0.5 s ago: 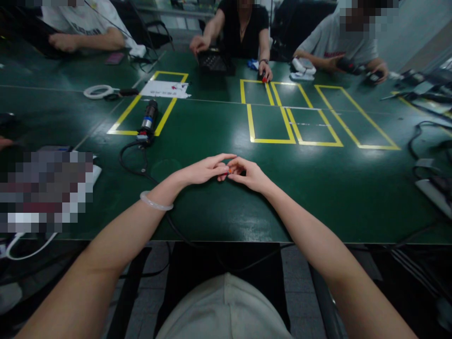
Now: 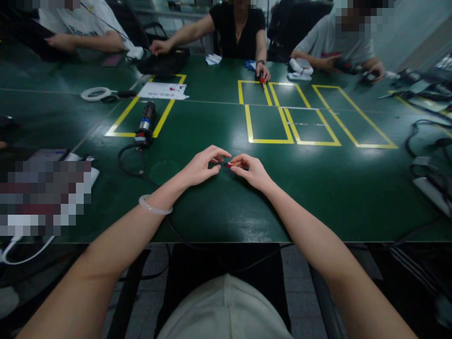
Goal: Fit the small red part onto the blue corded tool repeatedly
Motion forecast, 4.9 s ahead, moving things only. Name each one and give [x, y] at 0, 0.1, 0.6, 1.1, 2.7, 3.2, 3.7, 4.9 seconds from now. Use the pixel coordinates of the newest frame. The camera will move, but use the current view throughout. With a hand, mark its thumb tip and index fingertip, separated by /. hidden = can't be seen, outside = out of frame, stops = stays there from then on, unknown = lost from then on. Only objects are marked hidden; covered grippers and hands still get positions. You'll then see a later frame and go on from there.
blue and black corded electric screwdriver: [146, 122] [146, 122] [146, 122] [146, 122] [179, 126] [231, 146] [233, 148] [184, 125]
small red part: [230, 166] [229, 166] [229, 167] [228, 166] [228, 168] [231, 167] [230, 169] [178, 145]
left hand: [222, 168]/[230, 159] [225, 170]/[232, 161] [229, 171]/[230, 164] [229, 168]/[229, 165] [182, 151]/[174, 136] [222, 173]/[223, 152] [226, 176]/[228, 155] [183, 148]/[173, 135]

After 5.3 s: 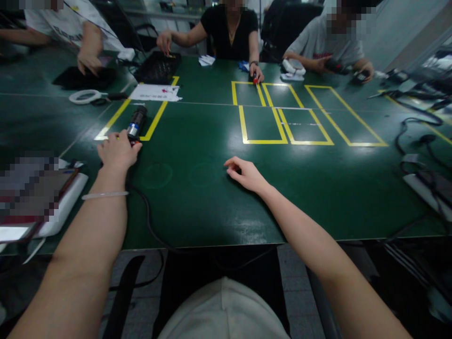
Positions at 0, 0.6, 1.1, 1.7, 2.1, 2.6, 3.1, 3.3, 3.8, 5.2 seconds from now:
small red part: [137, 142] [129, 139] [148, 135] [217, 175] [221, 171] stops
left hand: [146, 140]/[129, 135] [136, 142]/[127, 140] [148, 136]/[150, 135] [219, 179]/[225, 158] [219, 179]/[222, 162] [219, 173]/[218, 171] [220, 174]/[220, 170] [220, 174]/[220, 171] [207, 160]/[207, 159] unknown
right hand: [229, 172]/[225, 169] [228, 173]/[225, 169] [228, 173]/[224, 170] [222, 179]/[218, 173] [223, 174]/[223, 171] [222, 175]/[223, 171] stops

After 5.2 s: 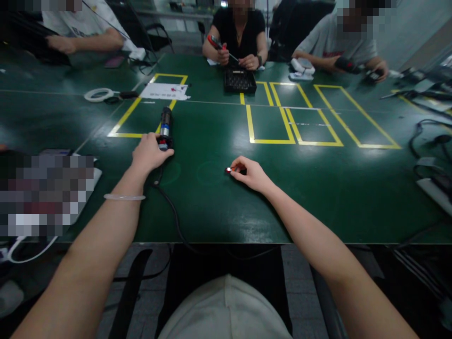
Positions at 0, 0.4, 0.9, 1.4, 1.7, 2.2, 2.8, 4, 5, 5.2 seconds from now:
blue and black corded electric screwdriver: hidden [205, 139] [226, 150] [227, 149] [227, 150] [227, 149] [228, 147] [146, 122] stops
small red part: [229, 170] [229, 171] [231, 169] [230, 168] [229, 168] [227, 167] [228, 166] [147, 138] [215, 163] [223, 176]
right hand: [232, 174]/[232, 170] [232, 174]/[233, 170] [234, 172]/[235, 169] [232, 172]/[233, 168] [231, 171]/[233, 168] [231, 171]/[228, 169] [234, 169]/[231, 167] [236, 168]/[233, 169] [231, 173]/[229, 168] [226, 181]/[224, 172]

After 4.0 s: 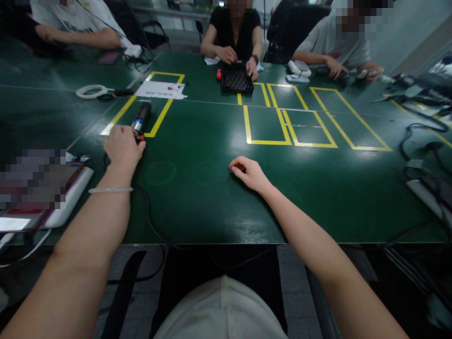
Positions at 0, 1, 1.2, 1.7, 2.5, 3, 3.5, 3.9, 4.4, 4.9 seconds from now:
blue and black corded electric screwdriver: [141, 121] [138, 123] [138, 123] [138, 123] [138, 123] [138, 123] [138, 123] [138, 123] [140, 122] [168, 129]
small red part: [142, 137] [211, 163] [219, 176] [224, 169] stops
left hand: [147, 142]/[135, 135] [211, 160]/[217, 150] [222, 174]/[229, 159] [219, 172]/[223, 165] [222, 172]/[224, 168] [222, 168]/[222, 173] [223, 172]/[221, 172] [177, 140]/[173, 132] [145, 141]/[131, 138] [172, 153]/[163, 138]
right hand: [233, 169]/[230, 170] [228, 173]/[226, 169] [222, 181]/[221, 173] [226, 175]/[227, 170] stops

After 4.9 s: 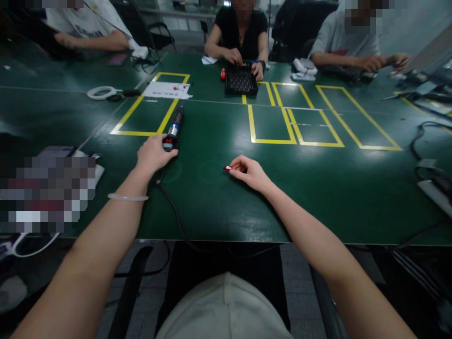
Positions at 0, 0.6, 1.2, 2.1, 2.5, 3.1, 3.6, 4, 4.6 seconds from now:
blue and black corded electric screwdriver: [174, 128] [232, 149] [234, 151] [239, 148] [222, 136] [157, 120] [147, 120] [146, 120] [151, 122]
small red part: [227, 169] [232, 169] [231, 170] [230, 167] [208, 153] [151, 135] [146, 134] [143, 133] [151, 122]
left hand: [178, 151]/[169, 137] [221, 174]/[222, 155] [225, 175]/[225, 157] [229, 170]/[226, 154] [211, 156]/[204, 141] [160, 138]/[145, 129] [152, 140]/[141, 133] [149, 136]/[138, 131] [155, 127]/[155, 124]
right hand: [230, 172]/[232, 169] [232, 173]/[235, 169] [231, 174]/[234, 170] [238, 169]/[233, 165] stops

